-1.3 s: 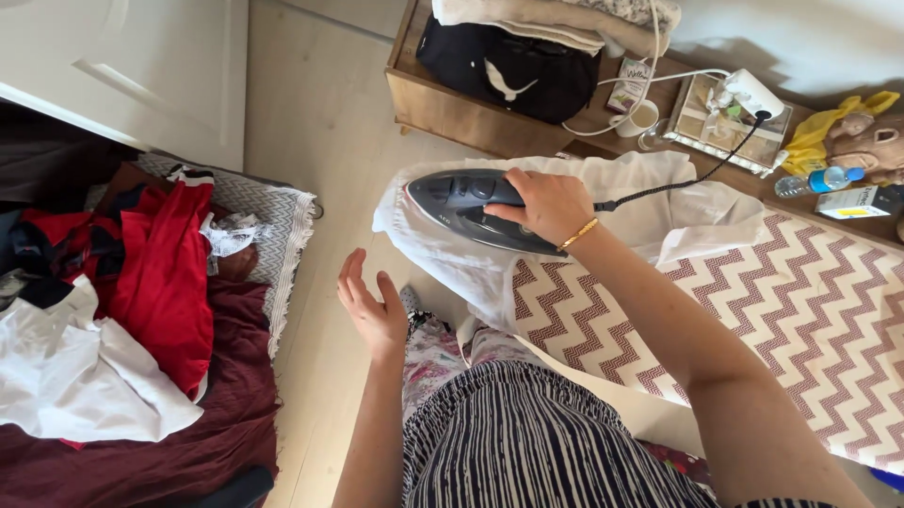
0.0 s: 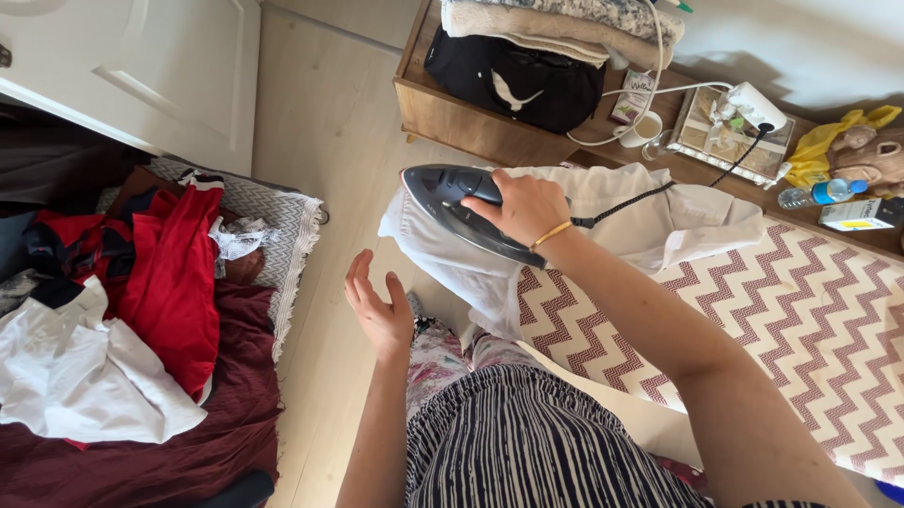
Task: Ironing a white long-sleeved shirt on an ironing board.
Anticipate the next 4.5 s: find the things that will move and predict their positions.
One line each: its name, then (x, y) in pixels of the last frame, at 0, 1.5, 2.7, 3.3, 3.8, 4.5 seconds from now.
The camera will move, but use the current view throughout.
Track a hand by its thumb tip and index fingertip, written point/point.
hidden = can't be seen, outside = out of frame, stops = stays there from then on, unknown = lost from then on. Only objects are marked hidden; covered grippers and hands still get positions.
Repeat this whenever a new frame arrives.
dark blue steam iron: (480, 212) (709, 253) (868, 313) stops
white long-sleeved shirt: (565, 233) (504, 219) (538, 213) (398, 203) (403, 253) (551, 247)
left hand: (389, 277)/(369, 253) (510, 276)/(513, 261) (494, 252)/(508, 238) (357, 216)/(372, 211) (370, 171)/(377, 173) (402, 139)/(401, 149)
right hand: (465, 208)/(497, 186) (691, 264)/(731, 259) (655, 301)/(660, 282) (420, 231)/(423, 243) (449, 303)/(462, 286) (727, 222)/(734, 224)

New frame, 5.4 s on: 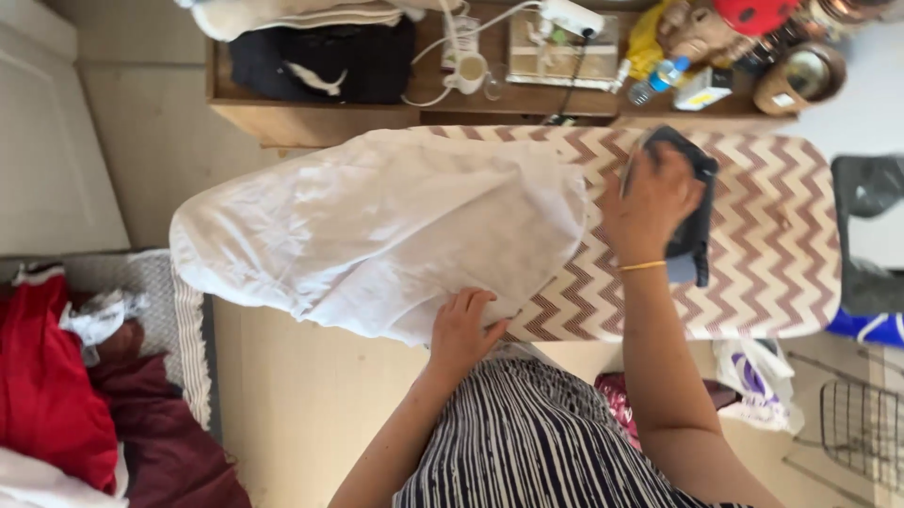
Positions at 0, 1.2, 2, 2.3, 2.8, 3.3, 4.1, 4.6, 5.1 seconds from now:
dark blue steam iron: (675, 205) (744, 159) (744, 159) (744, 159) (744, 159) (749, 159) (613, 180) (635, 191) (590, 162)
white long-sleeved shirt: (388, 233) (440, 277) (512, 283) (533, 259) (547, 236) (663, 187) stops
left hand: (504, 325)/(490, 299) (450, 355)/(450, 340) (569, 346)/(571, 338) (611, 337)/(609, 334) (627, 327)/(622, 331) (603, 253)/(592, 247) (598, 249)/(568, 229) stops
right hand: (603, 183)/(631, 150) (547, 201)/(567, 204) (629, 126)/(639, 141) (626, 120)/(636, 127) (644, 123)/(654, 121) (808, 145)/(835, 129) (670, 177)/(679, 142) (691, 167)/(693, 163) (630, 131)/(646, 133)

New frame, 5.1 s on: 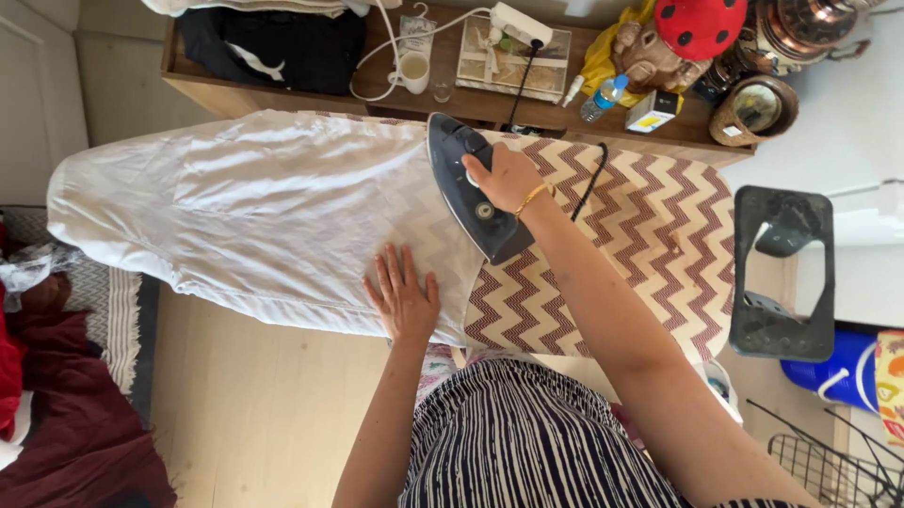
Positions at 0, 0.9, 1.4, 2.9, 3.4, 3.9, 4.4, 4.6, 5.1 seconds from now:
dark blue steam iron: (477, 188) (526, 200) (493, 183) (512, 210) (550, 206) (481, 152) (398, 238) (379, 251) (319, 241)
left hand: (429, 275)/(403, 248) (428, 276)/(400, 250) (428, 282)/(393, 261) (416, 288)/(384, 268) (414, 290)/(385, 269) (410, 291)/(380, 270) (363, 303)/(322, 296) (340, 314)/(298, 311) (251, 303)/(220, 298)
right hand: (466, 161)/(497, 166) (526, 175)/(552, 185) (499, 211)/(510, 176) (527, 252)/(522, 209) (554, 242)/(564, 201) (454, 157)/(495, 140) (359, 250)/(385, 226) (334, 266)/(370, 237) (244, 261)/(279, 229)

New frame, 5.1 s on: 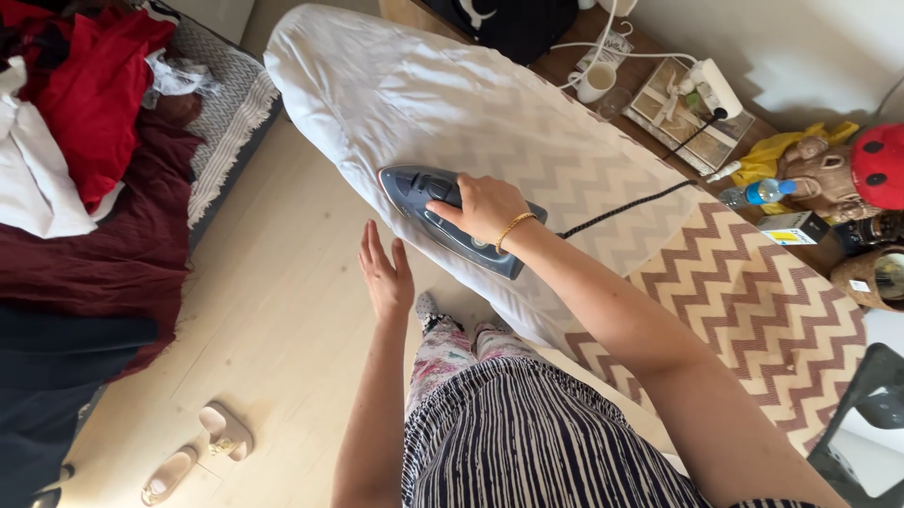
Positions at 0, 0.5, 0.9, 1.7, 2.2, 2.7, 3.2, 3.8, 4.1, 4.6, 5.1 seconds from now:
dark blue steam iron: (459, 216) (452, 216) (436, 207) (440, 160) (508, 221) (556, 221) (607, 305) (716, 339) (780, 308) (755, 94) (558, 148)
white long-sleeved shirt: (473, 148) (473, 148) (482, 161) (490, 163) stops
left hand: (397, 241)/(372, 221) (356, 190)/(367, 190) (346, 183)/(349, 190) (346, 193)/(347, 189) (370, 195)/(362, 184) (424, 204)/(413, 189) (498, 222)/(491, 209) (602, 280)/(612, 273) (595, 293)/(604, 280) (548, 232)/(558, 220) (464, 93)/(475, 85)
right hand: (432, 207)/(467, 195) (428, 214)/(465, 202) (415, 207)/(453, 195) (422, 142)/(456, 147) (494, 214)/(532, 214) (545, 207)/(571, 213) (602, 300)/(631, 305) (718, 325)/(737, 336) (771, 308)/(801, 304) (739, 144)/(773, 101) (556, 142)/(589, 166)

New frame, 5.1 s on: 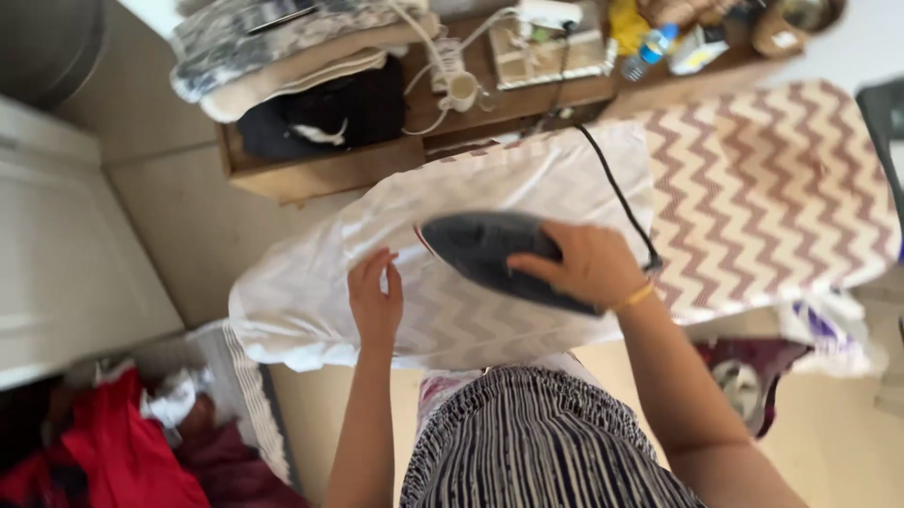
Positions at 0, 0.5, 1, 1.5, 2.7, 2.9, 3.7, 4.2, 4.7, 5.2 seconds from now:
dark blue steam iron: (516, 258) (573, 308) (584, 259) (551, 221) (516, 251) (497, 234) (472, 275) (416, 249) (398, 226) (379, 269)
white long-sleeved shirt: (445, 268) (468, 267) (465, 268) (463, 273) (454, 269) (445, 272) (457, 266) (456, 273) (456, 273) (458, 260)
left hand: (393, 267)/(395, 255) (431, 187)/(421, 179) (424, 184)/(410, 188) (418, 183)/(407, 189) (412, 186)/(404, 180) (410, 188)/(402, 183) (400, 196)/(387, 187) (360, 197)/(350, 194) (332, 199)/(323, 195) (328, 194)/(319, 192)
right hand: (514, 263)/(549, 242) (582, 307)/(598, 319) (596, 252)/(613, 265) (557, 204)/(573, 219) (512, 230)/(530, 248) (488, 209)/(509, 226) (474, 255)/(488, 271) (420, 222)/(442, 242) (401, 192)/(424, 216) (385, 250)/(411, 259)

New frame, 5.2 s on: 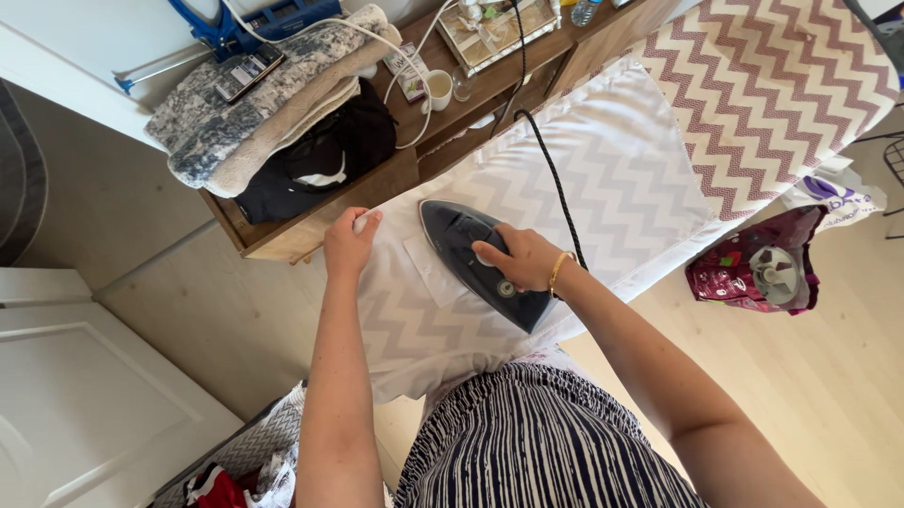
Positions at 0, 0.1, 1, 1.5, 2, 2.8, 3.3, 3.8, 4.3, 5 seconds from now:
dark blue steam iron: (487, 262) (476, 259) (510, 272) (524, 298) (651, 223) (814, 95) stops
white long-sleeved shirt: (501, 240) (499, 239) (499, 234) (507, 232) (498, 236) (498, 236) (509, 215) (519, 224) (535, 246) (530, 261)
left hand: (379, 213)/(367, 215) (376, 213)/(366, 215) (366, 215)/(363, 217) (361, 214)/(358, 212) (477, 199)/(474, 193) (590, 241)/(584, 231) (516, 335)/(497, 305) (481, 379)/(479, 368) (498, 406)/(498, 394) (519, 335)/(509, 341)
right hand: (473, 245)/(491, 248) (459, 242)/(479, 244) (499, 264)/(512, 259) (513, 315)/(530, 306) (646, 242)/(667, 233) (705, 134)/(719, 131) (687, 154)/(696, 159) (711, 161)/(721, 165) (728, 182)/(736, 190) (787, 165)/(808, 142)

